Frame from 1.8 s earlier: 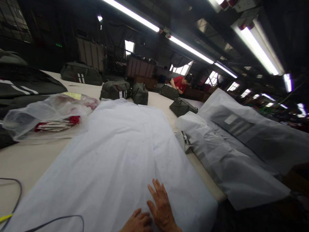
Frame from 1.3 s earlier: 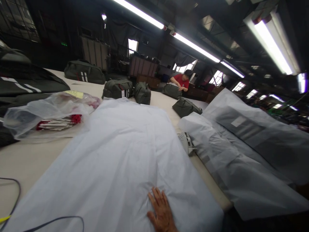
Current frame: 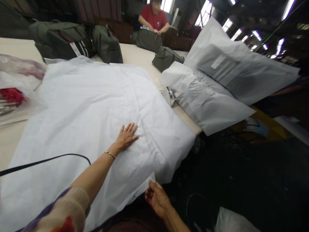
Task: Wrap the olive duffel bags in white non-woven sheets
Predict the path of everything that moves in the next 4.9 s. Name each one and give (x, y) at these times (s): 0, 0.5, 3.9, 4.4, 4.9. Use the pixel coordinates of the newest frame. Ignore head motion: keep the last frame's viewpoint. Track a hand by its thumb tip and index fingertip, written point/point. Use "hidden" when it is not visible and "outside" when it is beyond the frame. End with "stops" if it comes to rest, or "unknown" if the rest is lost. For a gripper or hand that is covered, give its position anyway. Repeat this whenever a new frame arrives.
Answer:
white non-woven sheet: (99, 132) (99, 132) (112, 120) stops
right hand: (151, 180)/(150, 182) (154, 182)/(155, 174) (129, 94)/(131, 94) (133, 92)/(136, 92) (161, 94)/(160, 95)

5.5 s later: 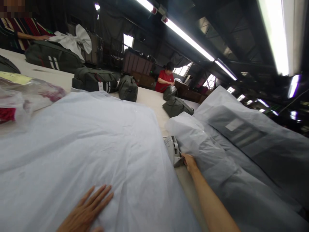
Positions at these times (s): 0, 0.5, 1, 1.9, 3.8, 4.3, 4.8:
left hand: outside/(113, 198) outside/(113, 197) outside/(114, 198) outside/(113, 216) unknown
right hand: (181, 153)/(181, 155) (181, 167)/(184, 170) (113, 229)/(115, 222) (114, 231)/(127, 219) (180, 153)/(180, 155) (182, 157)/(182, 158) (184, 180)/(185, 182)

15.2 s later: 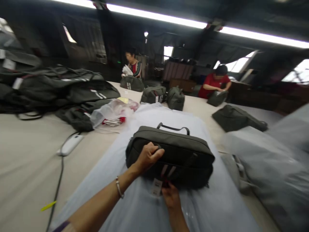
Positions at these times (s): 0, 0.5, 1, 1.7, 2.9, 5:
olive duffel bag with white stripes: (170, 158) (169, 158) (161, 150) (159, 152) (147, 155) (147, 142)
left hand: (162, 150)/(151, 157) (163, 165)/(158, 169) (155, 158)/(153, 162) (166, 153)/(170, 133) (164, 158)/(165, 163) (171, 118)/(170, 113)

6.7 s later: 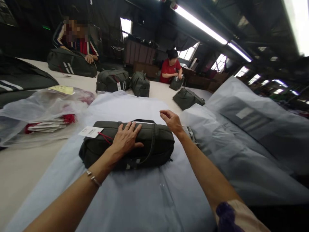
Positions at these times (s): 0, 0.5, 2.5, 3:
right hand: (161, 115)/(160, 113) (193, 200)/(190, 200) (148, 107)/(148, 104) (151, 100)/(152, 100)

